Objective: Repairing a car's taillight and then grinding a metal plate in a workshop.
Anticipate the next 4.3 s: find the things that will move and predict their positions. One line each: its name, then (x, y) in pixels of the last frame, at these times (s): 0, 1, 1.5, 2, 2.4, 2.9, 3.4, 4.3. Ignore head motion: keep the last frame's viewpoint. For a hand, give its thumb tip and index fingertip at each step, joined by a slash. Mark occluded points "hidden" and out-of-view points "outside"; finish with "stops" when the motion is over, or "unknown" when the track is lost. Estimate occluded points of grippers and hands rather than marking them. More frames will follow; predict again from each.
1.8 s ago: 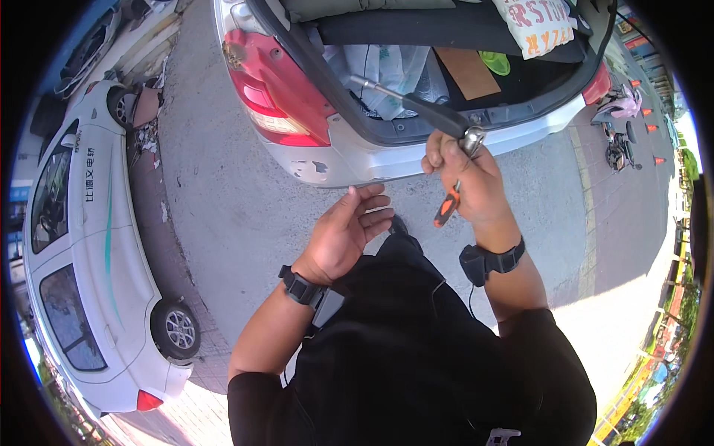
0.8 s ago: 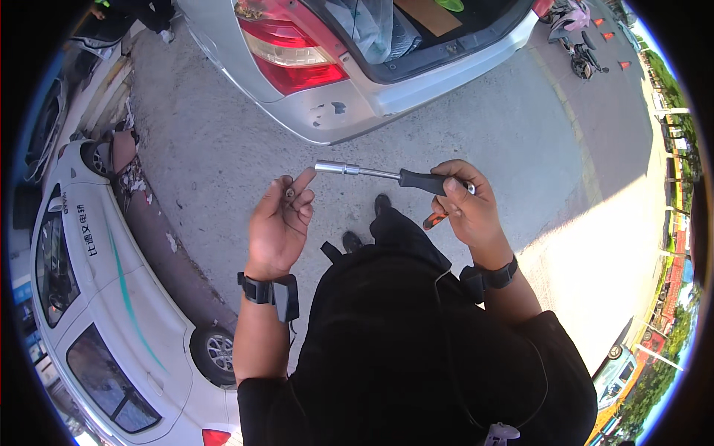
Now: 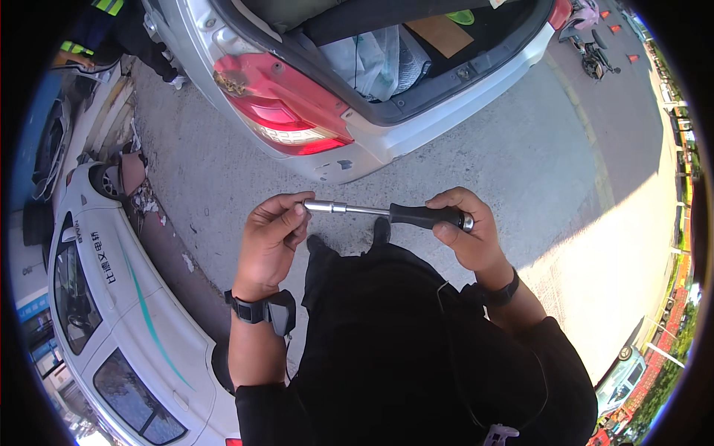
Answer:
ratchet wrench with black-handled socket extension: (411, 215) (338, 103) (331, 97) (335, 99) (329, 109) (329, 107) (331, 112) (336, 115)
left hand: (297, 207)/(307, 194) (278, 81)/(280, 71) (309, 109)/(327, 115) (325, 97)/(329, 108) (319, 91)/(336, 102) (316, 85)/(330, 97) (325, 93)/(337, 104) (332, 89)/(339, 103)
right hand: (432, 229)/(430, 206) (342, 118)/(353, 108) (329, 117)/(347, 98) (337, 106)/(353, 100) (328, 122)/(350, 109) (342, 142)/(353, 113) (347, 141)/(350, 106) (347, 140)/(366, 125)

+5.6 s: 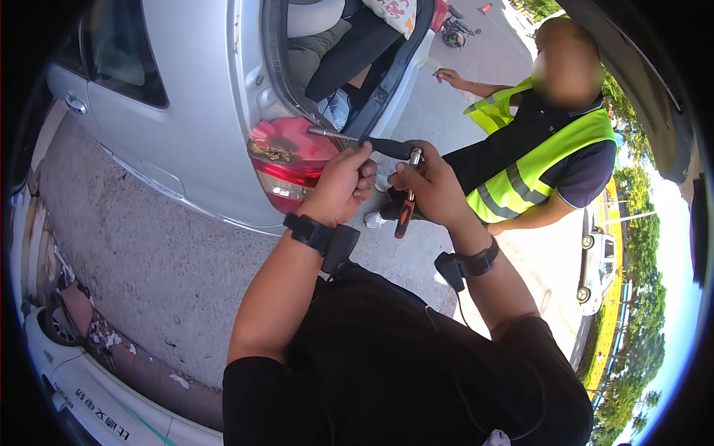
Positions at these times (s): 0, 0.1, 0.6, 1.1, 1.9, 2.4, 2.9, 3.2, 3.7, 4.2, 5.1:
ratchet wrench with black-handled socket extension: (382, 146) (377, 154) (376, 154) (375, 155) (377, 155) (370, 151) (365, 148) (367, 150) (365, 150) (404, 168) (433, 242)
small metal bolt: hidden hidden hidden hidden hidden hidden hidden hidden (286, 264) (329, 266) (386, 229)
left hand: (366, 143)/(368, 154) (362, 140)/(365, 154) (365, 134)/(372, 151) (366, 141)/(370, 152) (364, 141)/(369, 151) (352, 138)/(359, 150) (347, 147)/(349, 160) (311, 199)/(315, 206) (289, 270)/(288, 256) (324, 270)/(326, 264) (385, 230)/(384, 225)
right hand: (400, 167)/(403, 151) (396, 171)/(397, 154) (399, 169)/(402, 148) (398, 177)/(398, 154) (394, 175)/(400, 150) (389, 167)/(386, 157) (386, 170)/(384, 152) (380, 165)/(374, 151) (380, 152)/(377, 162) (424, 182)/(408, 173) (444, 249)/(431, 240)

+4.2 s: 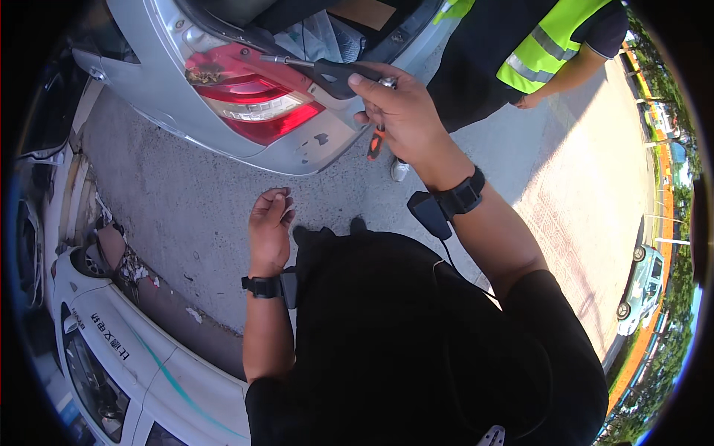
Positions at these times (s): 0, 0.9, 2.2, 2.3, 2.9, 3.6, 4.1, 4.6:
ratchet wrench with black-handled socket extension: (337, 70) (417, 182) (343, 112) (343, 114) (348, 111) stops
small metal bolt: (286, 194) (344, 153) hidden hidden hidden hidden hidden hidden
left hand: (278, 197)/(284, 192) (339, 153)/(344, 149) (326, 102)/(336, 104) (326, 102)/(335, 104) (333, 100)/(341, 104) (338, 102)/(344, 106) (340, 103)/(347, 106) (343, 112)/(347, 107)
right hand: (359, 82)/(354, 80) (432, 193)/(420, 180) (357, 116)/(348, 119) (357, 122)/(351, 121) (362, 133)/(362, 123) (364, 125)/(365, 114) (361, 134)/(364, 123) (362, 126)/(363, 126)

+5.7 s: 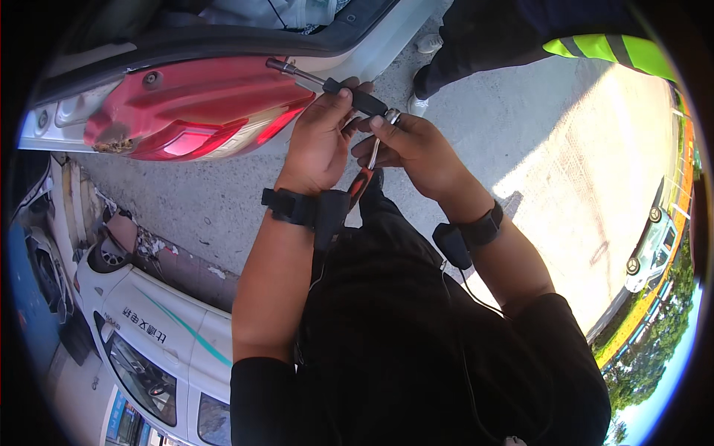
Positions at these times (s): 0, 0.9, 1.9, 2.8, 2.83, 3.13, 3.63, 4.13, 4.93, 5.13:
ratchet wrench with black-handled socket extension: (356, 97) (347, 106) (346, 86) (220, 329) (220, 322) (257, 309) (248, 313) (235, 317) (217, 323) (210, 319)
left hand: (342, 91)/(352, 86) (336, 87)/(347, 81) (281, 299)/(284, 295) (208, 331)/(219, 320) (210, 325)/(221, 316) (249, 304)/(257, 304) (243, 290)/(250, 291) (218, 253)/(224, 257) (219, 319)/(224, 323) (210, 311)/(215, 315)
right hand: (373, 134)/(374, 119) (362, 136)/(365, 133) (365, 76)/(369, 90) (248, 366)/(219, 348) (243, 374)/(211, 356) unknown

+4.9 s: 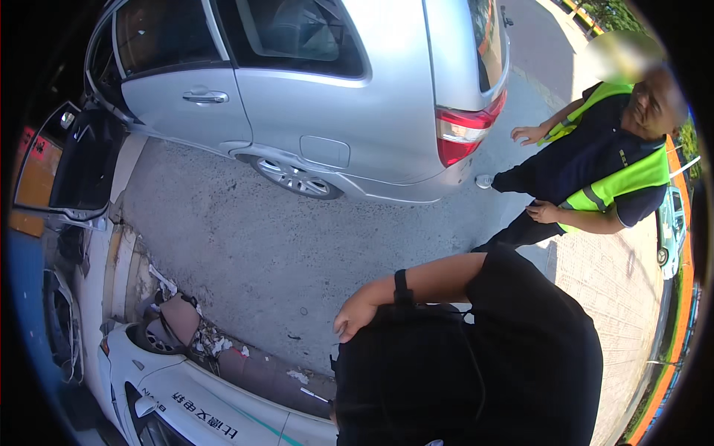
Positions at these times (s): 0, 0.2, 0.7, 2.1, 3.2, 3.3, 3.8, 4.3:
ratchet wrench with black-handled socket extension: (324, 400) (319, 393) (211, 353) (77, 283) (46, 192) (47, 190) (59, 152) (70, 111)
left hand: (328, 394)/(333, 400) (321, 383)/(328, 387) (217, 352)/(221, 356) (77, 283)/(80, 281) (48, 199)/(50, 197) (49, 196)/(50, 195) (56, 155)/(58, 156) (71, 115)/(72, 115)
right hand: (346, 341)/(340, 332) (319, 318)/(316, 308) (214, 295)/(221, 296) (73, 267)/(77, 270) (42, 186)/(42, 192) (43, 184)/(43, 190) (56, 140)/(57, 145) (69, 106)/(70, 108)

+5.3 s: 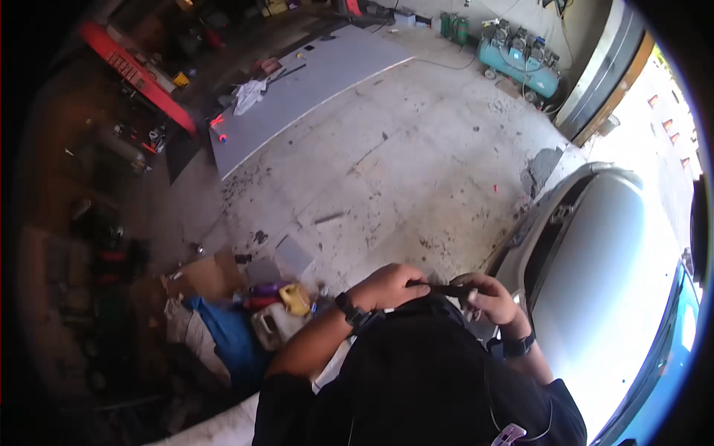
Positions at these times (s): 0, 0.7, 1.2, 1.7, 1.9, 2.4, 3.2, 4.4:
ratchet wrench with black-handled socket extension: (442, 290) (293, 149) (258, 143) (185, 161) (175, 169) (167, 155) (134, 141) (143, 106)
left hand: (425, 292)/(424, 287) (296, 279)/(300, 281) (206, 231)/(213, 231) (182, 242)/(189, 243) (167, 236)/(174, 237) (139, 204)/(145, 205) (123, 172)/(127, 170) (121, 136)/(124, 134)
right hand: (467, 293)/(453, 283) (295, 151)/(306, 158) (255, 146)/(265, 153) (184, 163)/(192, 163) (173, 171)/(182, 170) (164, 157)/(170, 160) (133, 141)/(134, 144) (143, 107)/(143, 108)

